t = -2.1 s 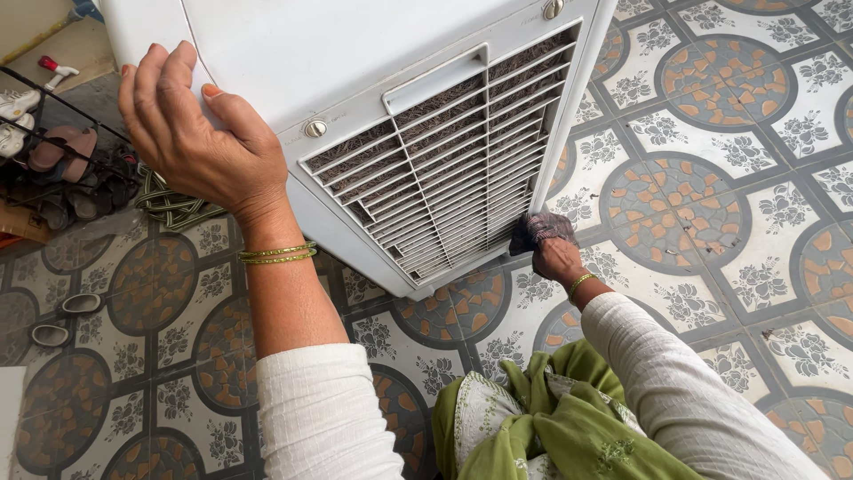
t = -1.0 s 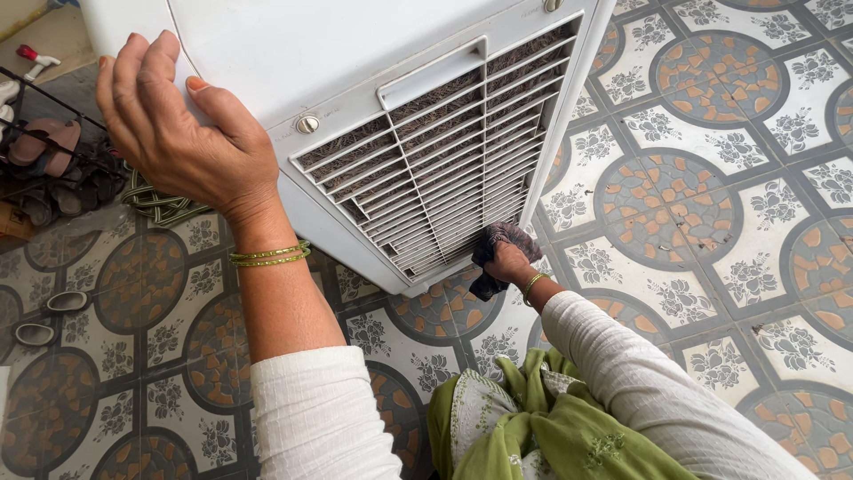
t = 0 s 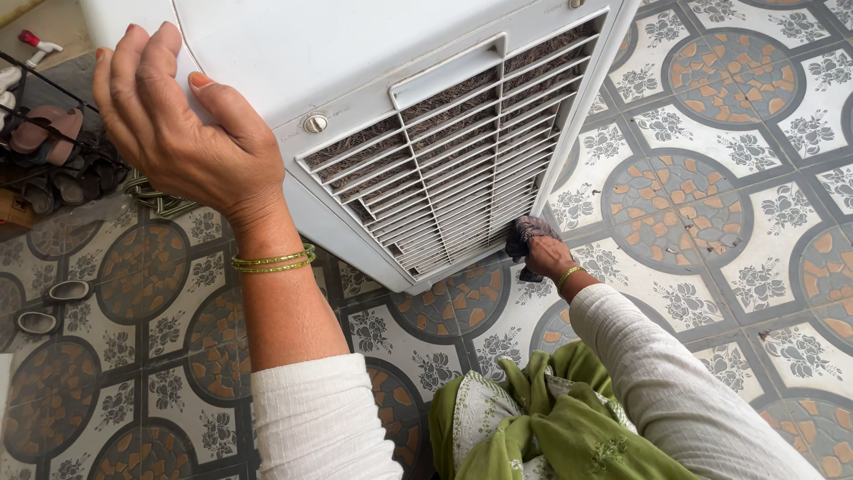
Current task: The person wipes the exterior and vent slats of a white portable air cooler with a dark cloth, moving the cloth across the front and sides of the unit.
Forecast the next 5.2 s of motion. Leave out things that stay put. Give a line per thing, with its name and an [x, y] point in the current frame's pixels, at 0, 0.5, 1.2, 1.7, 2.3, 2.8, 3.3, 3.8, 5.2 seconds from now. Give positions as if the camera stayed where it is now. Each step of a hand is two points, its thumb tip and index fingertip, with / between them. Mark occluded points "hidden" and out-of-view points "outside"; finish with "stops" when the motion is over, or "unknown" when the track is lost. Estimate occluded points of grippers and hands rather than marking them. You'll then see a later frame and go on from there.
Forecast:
dark patterned cloth: [526, 240] [501, 255] [529, 256] [505, 246] [510, 252] [527, 272] [494, 260] [504, 269] [565, 265]
left hand: [202, 84]/[175, 31] [198, 83]/[173, 30] [193, 80]/[172, 26] [200, 79]/[178, 27] [196, 79]/[177, 28] [193, 80]/[172, 26] [193, 86]/[171, 36] [189, 76]/[169, 27] [499, 285]/[568, 294]
right hand: [531, 252]/[531, 249] [489, 263]/[496, 251] [533, 267]/[539, 263] [505, 261]/[508, 247] [530, 260]/[530, 258] [519, 264]/[521, 265] [498, 242]/[497, 237] [504, 252]/[496, 249] [588, 252]/[559, 234]

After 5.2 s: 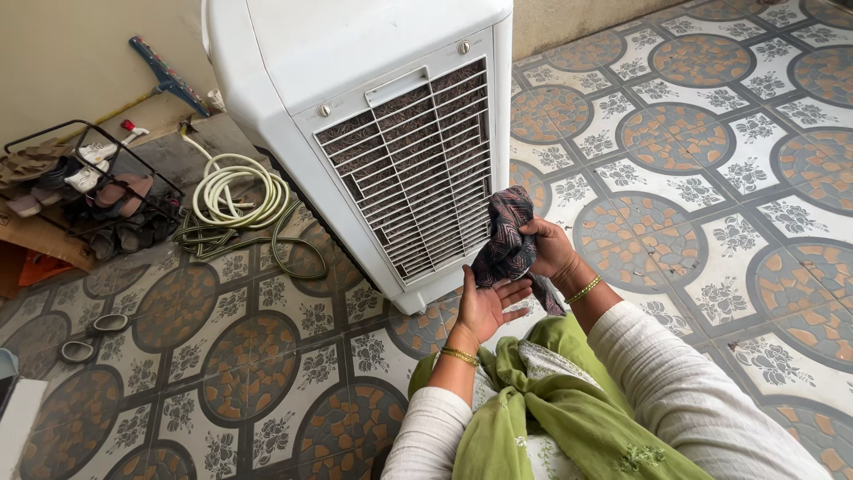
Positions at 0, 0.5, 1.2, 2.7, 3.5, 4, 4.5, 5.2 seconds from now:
dark patterned cloth: [508, 240] [480, 255] [462, 276] [458, 174] [429, 175] [437, 204] [453, 178] [428, 212]
left hand: [464, 265]/[522, 275] [415, 235]/[433, 208] [464, 198]/[474, 196] [303, 105]/[282, 78] [288, 77]/[262, 68] [284, 79]/[262, 66] stops
right hand: [524, 228]/[502, 217] [526, 286]/[510, 274] [475, 242]/[474, 194] [440, 145]/[433, 110] [417, 143]/[415, 109] [421, 140]/[411, 111] [440, 148]/[435, 115] [411, 167]/[403, 130]

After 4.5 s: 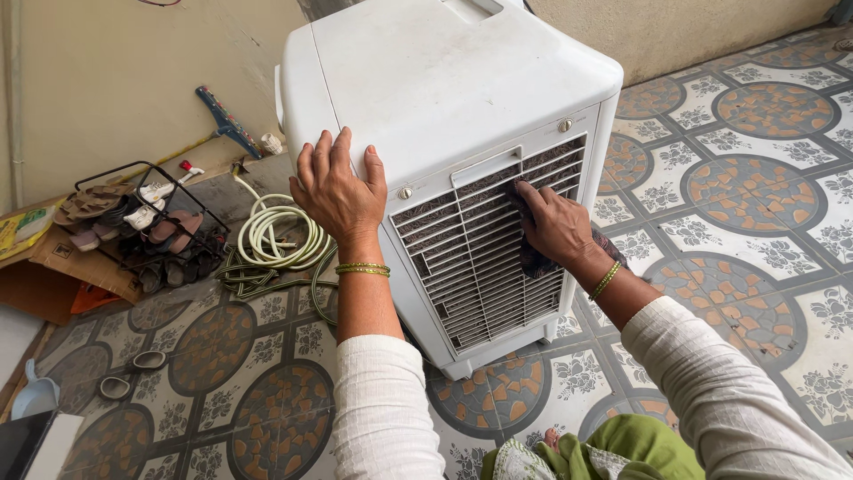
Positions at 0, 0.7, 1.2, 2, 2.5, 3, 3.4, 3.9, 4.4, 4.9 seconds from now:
dark patterned cloth: [538, 251] [509, 287] [534, 264] [526, 287] [522, 266] [529, 280] [494, 321] [523, 273] [481, 307] [548, 294]
right hand: [525, 217]/[523, 183] [491, 236]/[486, 196] [526, 239]/[522, 197] [514, 235]/[510, 199] [517, 240]/[522, 197] [520, 248]/[522, 209] [472, 269]/[475, 230] [524, 259]/[525, 218] [478, 272]/[475, 245] [520, 251]/[516, 219]

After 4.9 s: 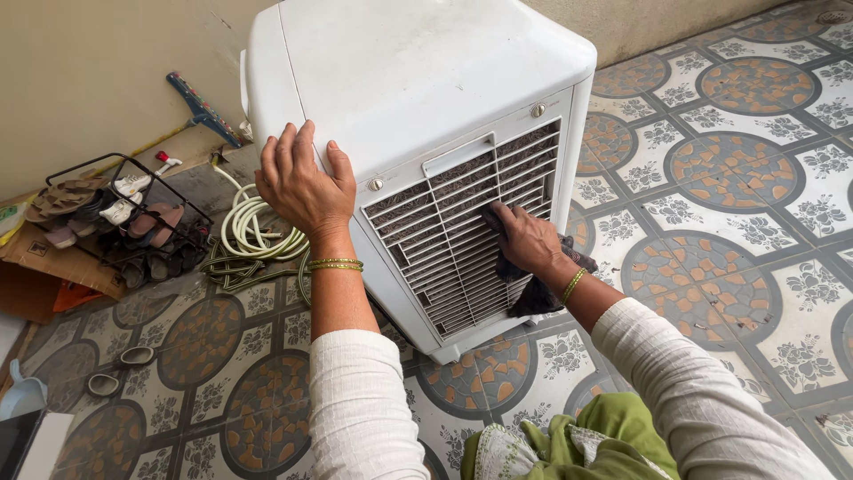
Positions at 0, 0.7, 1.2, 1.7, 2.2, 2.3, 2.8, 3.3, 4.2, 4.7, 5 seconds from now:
dark patterned cloth: [530, 277] [521, 279] [510, 268] [533, 281] [546, 329] [553, 326] [526, 295] [548, 288] [517, 296] [509, 278] [455, 283]
left hand: [328, 147]/[312, 127] [508, 148]/[511, 67] [510, 139]/[522, 74] [514, 156]/[523, 104] [547, 162]/[553, 112] [557, 165]/[561, 113] [344, 171]/[307, 136] [288, 181]/[274, 150] [304, 180]/[289, 152] stops
right hand: [502, 236]/[497, 204] [487, 227]/[490, 209] [485, 232]/[495, 218] [492, 256]/[503, 257] [510, 273]/[517, 264] [516, 274]/[523, 266] [503, 276]/[497, 252] [556, 236]/[563, 217] [522, 271]/[528, 238] [513, 251]/[528, 224] [451, 262]/[434, 244]

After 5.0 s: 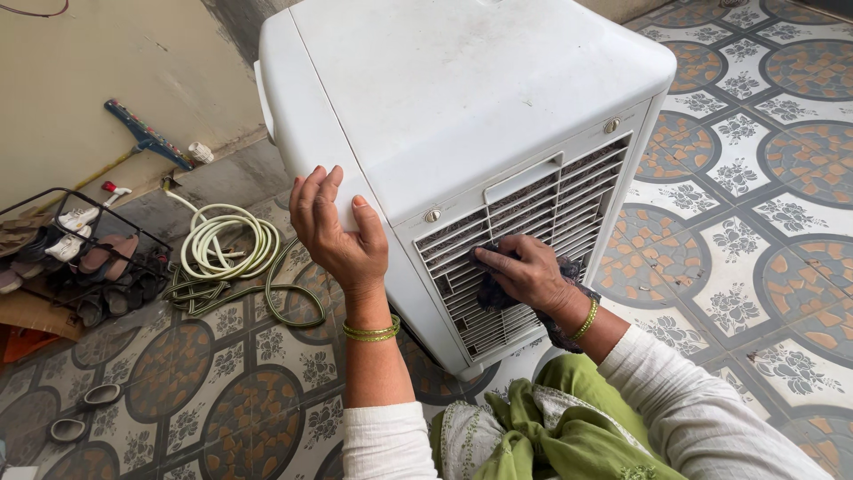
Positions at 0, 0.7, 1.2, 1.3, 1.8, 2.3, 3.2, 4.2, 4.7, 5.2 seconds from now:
dark patterned cloth: [504, 287] [540, 316] [512, 309] [498, 315] [530, 303] [492, 317] [514, 297] [531, 280] [532, 283] [579, 272]
right hand: [493, 266]/[479, 250] [498, 270]/[487, 244] [474, 275]/[456, 251] [452, 280]/[440, 259] [500, 256]/[490, 235] [446, 270]/[437, 250] [477, 253]/[473, 232] [503, 239]/[498, 214] [503, 237]/[503, 207] [562, 208]/[563, 180]

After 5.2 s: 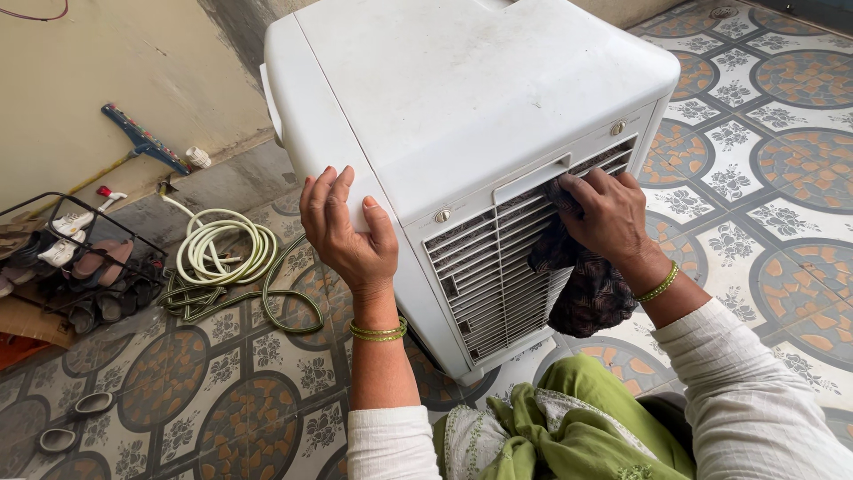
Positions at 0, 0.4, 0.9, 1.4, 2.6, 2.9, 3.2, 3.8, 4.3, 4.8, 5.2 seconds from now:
dark patterned cloth: [581, 273] [566, 276] [553, 290] [559, 275] [568, 292] [539, 309] [565, 297] [564, 302] [550, 309] [581, 295] [559, 309]
right hand: [564, 211]/[565, 183] [546, 231]/[545, 203] [547, 231]/[548, 203] [546, 226]/[551, 200] [542, 260]/[534, 235] [507, 272]/[503, 246] [548, 247]/[547, 222] [538, 269]/[536, 247] [540, 261]/[538, 238] [567, 258]/[576, 228] [544, 248]/[547, 233]

